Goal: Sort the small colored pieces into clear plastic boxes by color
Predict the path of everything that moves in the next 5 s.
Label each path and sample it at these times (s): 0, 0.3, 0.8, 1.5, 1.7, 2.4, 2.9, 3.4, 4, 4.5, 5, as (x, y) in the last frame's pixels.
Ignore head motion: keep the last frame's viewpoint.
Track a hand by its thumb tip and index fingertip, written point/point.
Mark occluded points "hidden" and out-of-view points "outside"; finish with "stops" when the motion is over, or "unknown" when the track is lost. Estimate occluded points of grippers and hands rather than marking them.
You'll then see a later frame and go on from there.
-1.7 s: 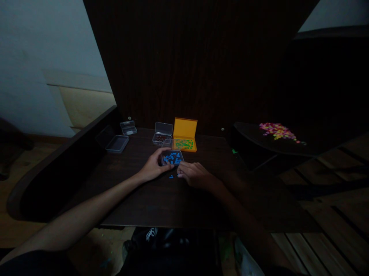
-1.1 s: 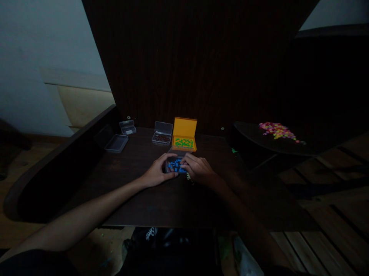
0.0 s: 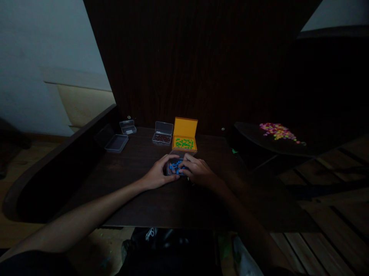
left hand: (179, 178)/(179, 158) (178, 177)/(179, 158) (178, 176)/(178, 156) (178, 176)/(178, 156) (178, 176)/(178, 156) (178, 175)/(178, 156) (178, 175)/(178, 157) (178, 175)/(178, 157) (178, 175)/(178, 157) (178, 175)/(178, 157) (175, 170)/(175, 153)
right hand: (181, 170)/(179, 168) (183, 168)/(179, 166) (185, 168)/(180, 168) (185, 169)/(180, 170) (184, 169)/(178, 170) (185, 170)/(178, 168) (184, 171)/(177, 169) (185, 171)/(178, 170) (184, 170)/(177, 168) (183, 170)/(177, 169) (181, 176)/(177, 176)

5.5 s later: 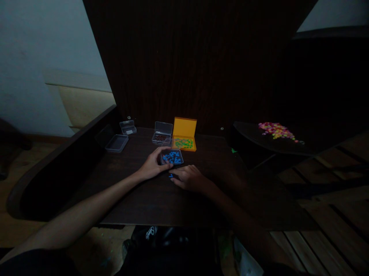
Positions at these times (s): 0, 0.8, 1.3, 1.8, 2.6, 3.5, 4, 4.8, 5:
clear plastic box of blue pieces: (172, 158) (172, 158) (173, 158) (176, 164) (177, 165) (178, 165) (178, 166) (179, 167) (178, 162)
left hand: (172, 165)/(171, 150) (173, 166)/(172, 150) (173, 166)/(172, 151) (177, 174)/(178, 157) (178, 176)/(179, 158) (178, 176)/(179, 158) (178, 176)/(178, 158) (179, 177)/(179, 158) (177, 172)/(176, 155)
right hand: (173, 181)/(169, 173) (174, 180)/(175, 176) (177, 177)/(178, 173) (185, 170)/(186, 167) (184, 170)/(185, 167) (187, 167)/(182, 164) (186, 167)/(180, 165) (186, 167)/(183, 168) (191, 159)/(186, 161)

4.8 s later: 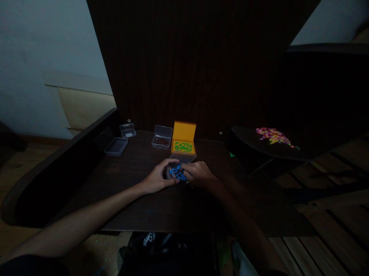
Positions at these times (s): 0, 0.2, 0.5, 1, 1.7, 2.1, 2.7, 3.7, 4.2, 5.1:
clear plastic box of blue pieces: (178, 171) (177, 166) (165, 151) (139, 137) (143, 138) stops
small clear box with white label: (128, 131) (128, 131) (128, 131) (128, 131) (128, 131) (128, 131) (128, 131) (127, 125) (133, 112) (186, 162)
left hand: (178, 182)/(179, 162) (176, 177)/(176, 159) (167, 159)/(162, 145) (144, 142)/(137, 135) (146, 144)/(139, 134) (150, 144)/(142, 135) (144, 151)/(141, 140) (130, 137)/(131, 136) (138, 122)/(140, 118) (180, 171)/(189, 167)
right hand: (185, 171)/(182, 172) (191, 163)/(186, 165) (195, 159)/(190, 161) (196, 159)/(191, 160) (195, 160)/(191, 163) (198, 168)/(193, 170) (197, 170)/(192, 172) (195, 172)/(190, 174) (194, 170)/(188, 168) (189, 170)/(190, 158)

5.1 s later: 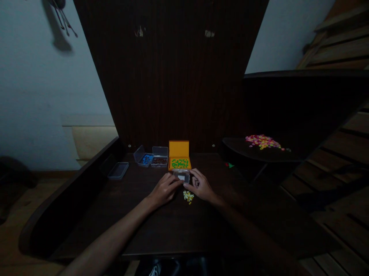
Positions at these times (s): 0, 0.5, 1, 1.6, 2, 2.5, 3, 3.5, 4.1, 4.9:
left hand: (177, 186)/(185, 182) (178, 186)/(186, 182) (181, 184)/(178, 169) (182, 186)/(180, 165) (182, 187)/(179, 165) (179, 181)/(174, 161) (178, 181)/(172, 161) (179, 183)/(176, 163) (179, 180)/(176, 161) (178, 181)/(173, 161)
right hand: (185, 184)/(185, 173) (190, 172)/(188, 177) (192, 170)/(190, 177) (190, 171)/(189, 179) (189, 171)/(189, 181) (190, 175)/(188, 178) (190, 190)/(187, 188) (188, 195)/(187, 194) (188, 191)/(186, 191) (191, 190)/(189, 191)

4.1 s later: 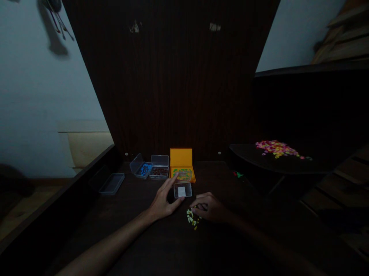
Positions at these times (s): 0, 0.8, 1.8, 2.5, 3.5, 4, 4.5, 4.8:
small clear box with white label: (183, 189) (181, 189) (182, 191) (190, 202) (181, 192) stops
left hand: (182, 197)/(178, 173) (180, 198)/(174, 173) (181, 200)/(176, 174) (191, 213)/(184, 182) (183, 201)/(174, 176) stops
right hand: (193, 210)/(190, 209) (197, 209)/(194, 210) (198, 208)/(196, 207) (196, 202)/(197, 203) (199, 213)/(195, 213) (201, 208)/(196, 207) (198, 212)/(195, 211) (198, 213)/(195, 212)

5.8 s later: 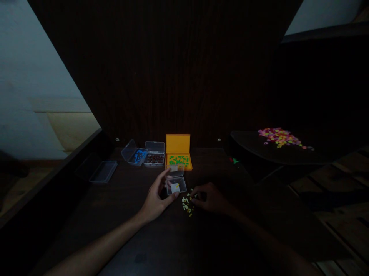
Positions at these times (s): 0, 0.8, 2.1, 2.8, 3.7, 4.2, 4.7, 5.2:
left hand: (177, 193)/(169, 170) (176, 189)/(168, 166) (180, 196)/(173, 170) (176, 189)/(169, 167) (182, 194)/(176, 171) (184, 200)/(180, 177) (179, 189)/(174, 170) (179, 189)/(174, 172)
right hand: (192, 201)/(190, 198) (191, 201)/(189, 199) (191, 186)/(189, 187) (196, 212)/(192, 208) (192, 188)/(191, 188) (188, 188)/(186, 188) (197, 211)/(192, 205) (197, 213)/(193, 210)

